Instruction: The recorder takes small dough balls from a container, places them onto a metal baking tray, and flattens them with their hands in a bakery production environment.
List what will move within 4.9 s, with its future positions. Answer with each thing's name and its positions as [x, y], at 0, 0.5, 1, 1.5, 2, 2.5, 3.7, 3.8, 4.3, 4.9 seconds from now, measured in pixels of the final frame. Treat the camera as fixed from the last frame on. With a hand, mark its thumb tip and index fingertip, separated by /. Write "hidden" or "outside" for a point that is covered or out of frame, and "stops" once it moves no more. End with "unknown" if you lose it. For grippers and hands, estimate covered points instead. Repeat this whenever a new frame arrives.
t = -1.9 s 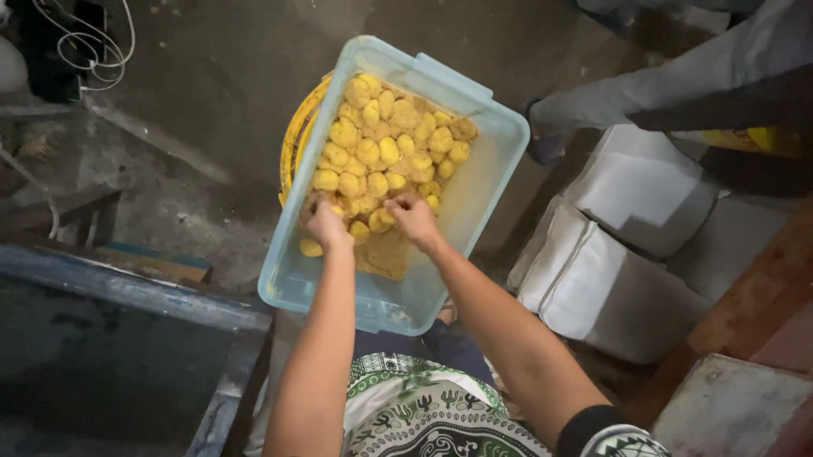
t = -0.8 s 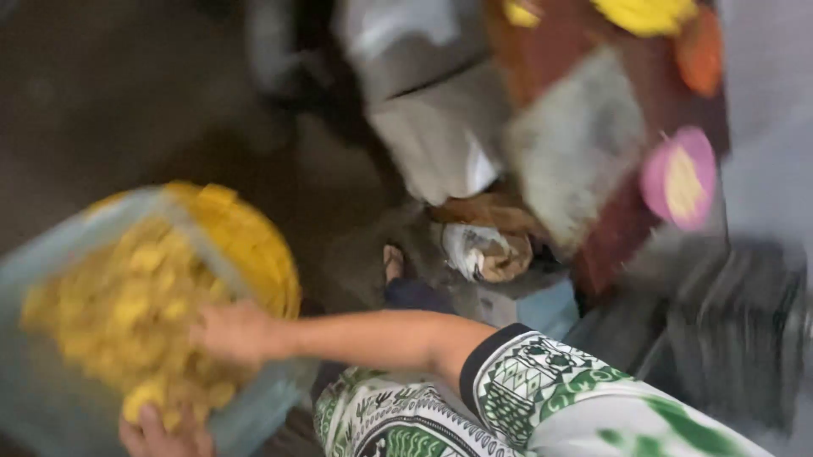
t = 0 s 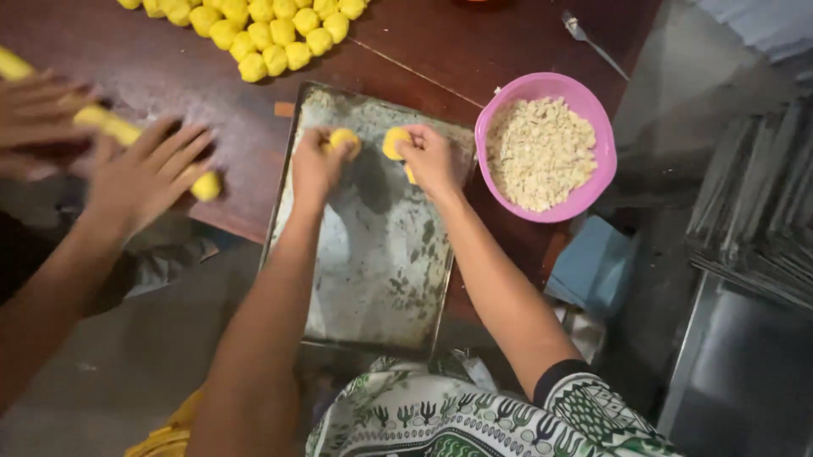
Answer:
pink bowl of crumbs: [545, 147] [545, 147] [545, 147] [545, 147] [545, 147] [545, 147] [569, 101] [564, 84] stops
yellow dough ball: [343, 142] [349, 116] [350, 108] stops
yellow dough ball: [396, 142] [407, 116] [407, 116] [400, 118] [406, 113] [405, 115] [401, 106] stops
yellow dough ball: [412, 173] [431, 157] [451, 142] [459, 125] stops
yellow dough ball: hidden [340, 128] [353, 153] [348, 153] [350, 148] [352, 147] [355, 129] [355, 129] [328, 157] [367, 133]
left hand: [345, 146]/[331, 138] [358, 124]/[340, 98] [362, 166]/[353, 130] [349, 179]/[330, 146] [345, 180]/[333, 153] [362, 169]/[339, 143] [344, 223]/[328, 197] [337, 242]/[319, 215] [305, 364]/[278, 360] outside
right hand: [396, 145]/[395, 133] [433, 125]/[445, 116] [447, 153]/[457, 122] [399, 127]/[403, 105] [403, 126]/[408, 97] [397, 129]/[403, 98] [522, 141]/[502, 140] [513, 141]/[500, 138] [339, 170]/[326, 142] [299, 427]/[279, 427]

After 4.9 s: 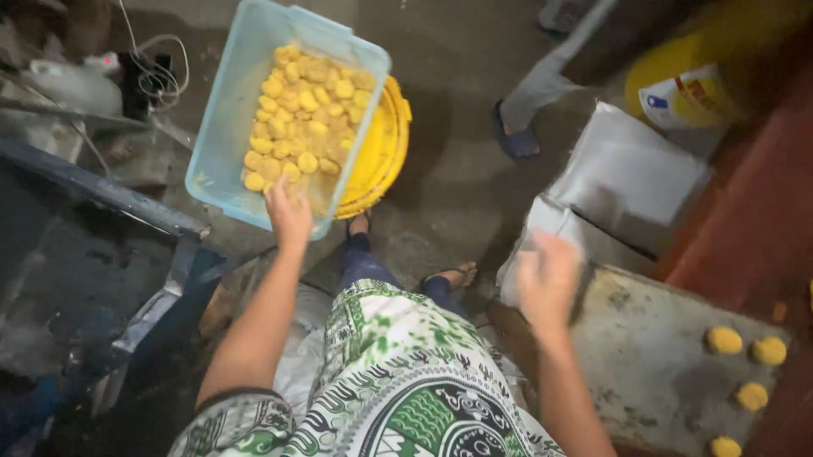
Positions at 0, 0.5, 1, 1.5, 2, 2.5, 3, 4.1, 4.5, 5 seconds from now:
yellow dough ball: hidden hidden hidden hidden hidden [391, 178] outside outside stops
yellow dough ball: hidden hidden hidden hidden hidden [400, 211] [714, 455] outside stops
yellow dough ball: hidden hidden hidden hidden [252, 202] [297, 169] [520, 291] [605, 386] [644, 388] [668, 397]
yellow dough ball: hidden hidden hidden hidden [260, 179] [303, 138] [544, 278] [628, 389] [640, 392] [623, 409]
left hand: [303, 194]/[290, 176] [291, 160]/[273, 137] [254, 151]/[262, 156] [283, 196]/[281, 191] [231, 161]/[236, 159] [313, 144]/[314, 140] [582, 316]/[584, 303] [667, 437]/[671, 428] [672, 439]/[704, 433] [678, 448]/outside
right hand: [531, 258]/[541, 241] [298, 179]/[295, 164] [298, 180]/[292, 167] [292, 154]/[300, 157] [293, 161]/[304, 146] [389, 192]/[395, 173] [739, 456]/outside outside outside outside

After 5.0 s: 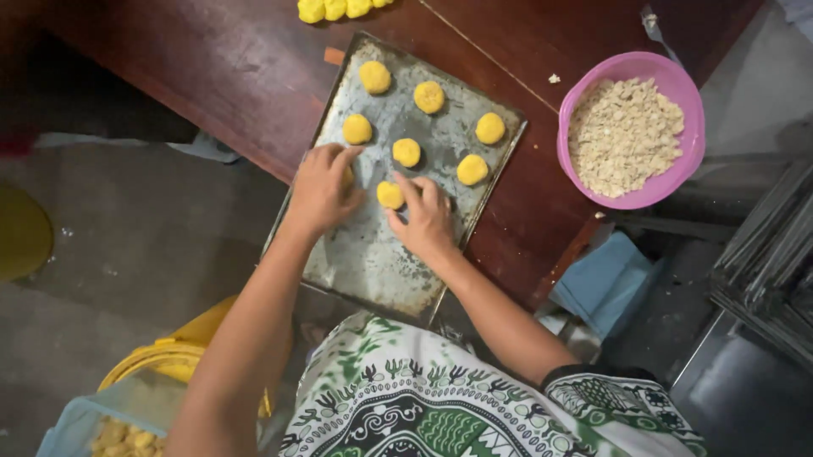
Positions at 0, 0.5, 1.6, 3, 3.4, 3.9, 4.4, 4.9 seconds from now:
yellow dough ball: [346, 176] [341, 164] [458, 213] stops
yellow dough ball: [390, 194] [410, 177] [521, 234] stops
yellow dough ball: hidden hidden hidden outside outside [531, 215] [569, 247] [569, 247]
yellow dough ball: hidden hidden hidden outside outside [373, 324] [445, 279] [440, 253]
yellow dough ball: hidden hidden hidden outside outside [379, 298] [467, 259] [492, 262]
left hand: [359, 197]/[360, 153] [330, 192]/[324, 167] outside outside outside [380, 316]/[381, 297] [461, 270]/[463, 250] [454, 278]/[455, 251]
right hand: [390, 212]/[397, 177] [385, 207]/[377, 174] outside outside outside [536, 230]/[544, 216] [479, 281]/[475, 260] [506, 281]/[503, 261]

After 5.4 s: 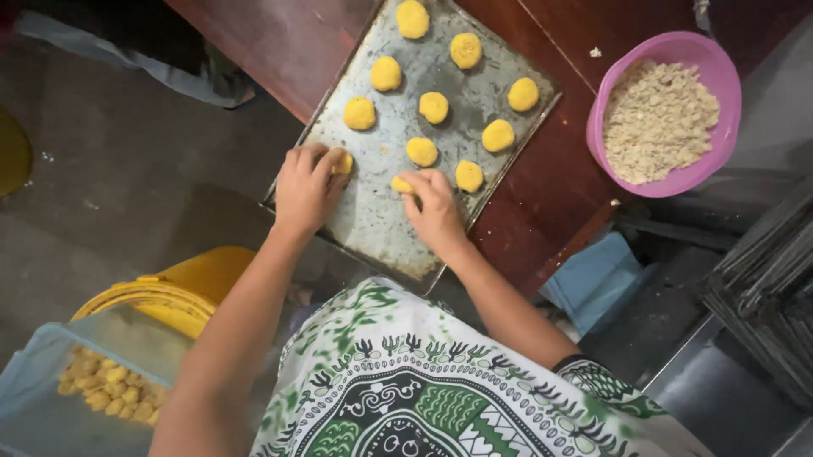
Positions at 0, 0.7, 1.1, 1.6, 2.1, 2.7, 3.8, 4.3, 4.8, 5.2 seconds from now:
light blue plastic container: [95, 391] [95, 391] [186, 448] outside stops
yellow dough ball: [340, 163] [355, 182] stops
yellow dough ball: [403, 184] [413, 335] stops
yellow dough ball: hidden hidden hidden hidden hidden hidden outside outside [429, 297] [443, 295]
yellow dough ball: hidden hidden hidden hidden hidden hidden outside outside [302, 337] [337, 261]
yellow dough ball: hidden hidden hidden hidden hidden hidden outside outside [299, 334] [327, 324]
left hand: [342, 181]/[339, 152] [227, 323]/[196, 311] outside outside [194, 434]/[195, 435] [182, 448]/[162, 456] outside outside [297, 327]/[296, 312] [349, 277]/[337, 259]
right hand: [406, 200]/[406, 178] [379, 228]/[387, 194] [242, 403]/[222, 388] outside outside outside outside outside [426, 300]/[431, 270] [435, 296]/[447, 268]

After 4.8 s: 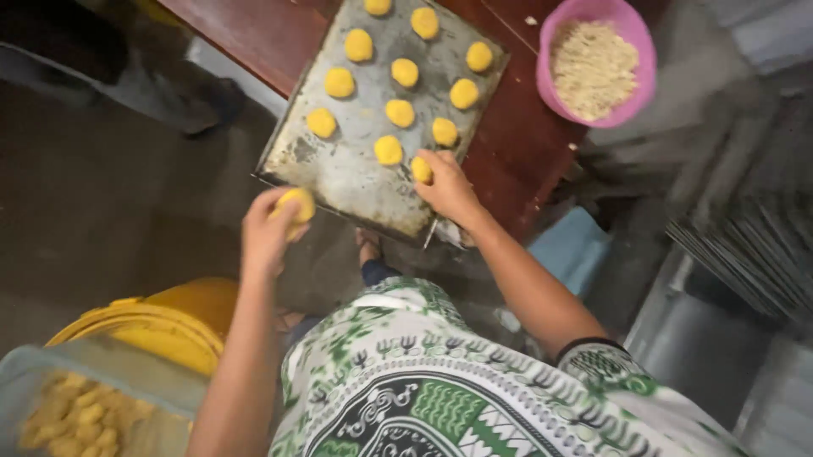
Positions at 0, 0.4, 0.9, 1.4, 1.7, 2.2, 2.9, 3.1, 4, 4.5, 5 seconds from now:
metal baking tray: [385, 108] [385, 108] [385, 108] [385, 108] [385, 108] [385, 108] [385, 108] [385, 108] [372, 91] [387, 72] [364, 183]
yellow dough ball: [422, 169] [435, 167] [457, 162] [457, 162] [436, 163] [396, 177] [402, 185] [402, 186] [418, 168] [438, 148] [426, 153]
yellow dough ball: [296, 230] [357, 126] [370, 121] [372, 115] [373, 111] [375, 104] stops
yellow dough ball: [296, 204] [321, 195] [352, 183] [385, 196] [368, 190] stops
left hand: [293, 203]/[291, 194] [344, 153]/[331, 138] [353, 177]/[364, 154] [347, 180]/[360, 155] [341, 173]/[359, 153] [376, 183]/[389, 168] [391, 191]/[391, 184] [395, 187]/[397, 182] [418, 176]/[432, 158] [435, 152]/[455, 137] [424, 156]/[441, 139]
right hand: [418, 184]/[422, 152] [426, 181]/[436, 152] [383, 193]/[382, 171] [391, 207]/[399, 192] [416, 192]/[423, 179] [403, 197]/[410, 180] [407, 195]/[410, 184] [410, 194]/[414, 182] [402, 224]/[414, 220] [447, 198]/[456, 195] [478, 206]/[485, 200]

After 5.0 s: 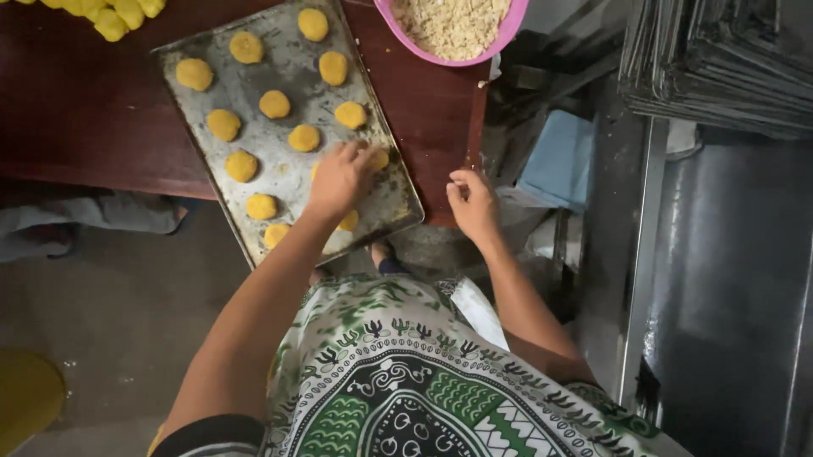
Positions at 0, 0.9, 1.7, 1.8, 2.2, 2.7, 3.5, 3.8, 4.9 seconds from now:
metal baking tray: [290, 133] [290, 133] [290, 133] [290, 133] [290, 133] [290, 133] [290, 133] [290, 133] [349, 203]
yellow dough ball: [377, 159] [425, 157] stops
yellow dough ball: [347, 220] [352, 236] [358, 318] stops
yellow dough ball: hidden hidden hidden hidden outside outside [411, 328] [424, 305] [427, 283]
left hand: [368, 174]/[373, 150] outside outside outside outside outside [404, 343]/[397, 322] [420, 317]/[417, 297] [361, 322]/[352, 310]
right hand: [448, 184]/[452, 174] [356, 256]/[341, 236] [381, 441]/[366, 420] [377, 447]/[366, 426] outside outside [416, 325]/[411, 312] [439, 318]/[436, 294] [433, 290]/[441, 280]

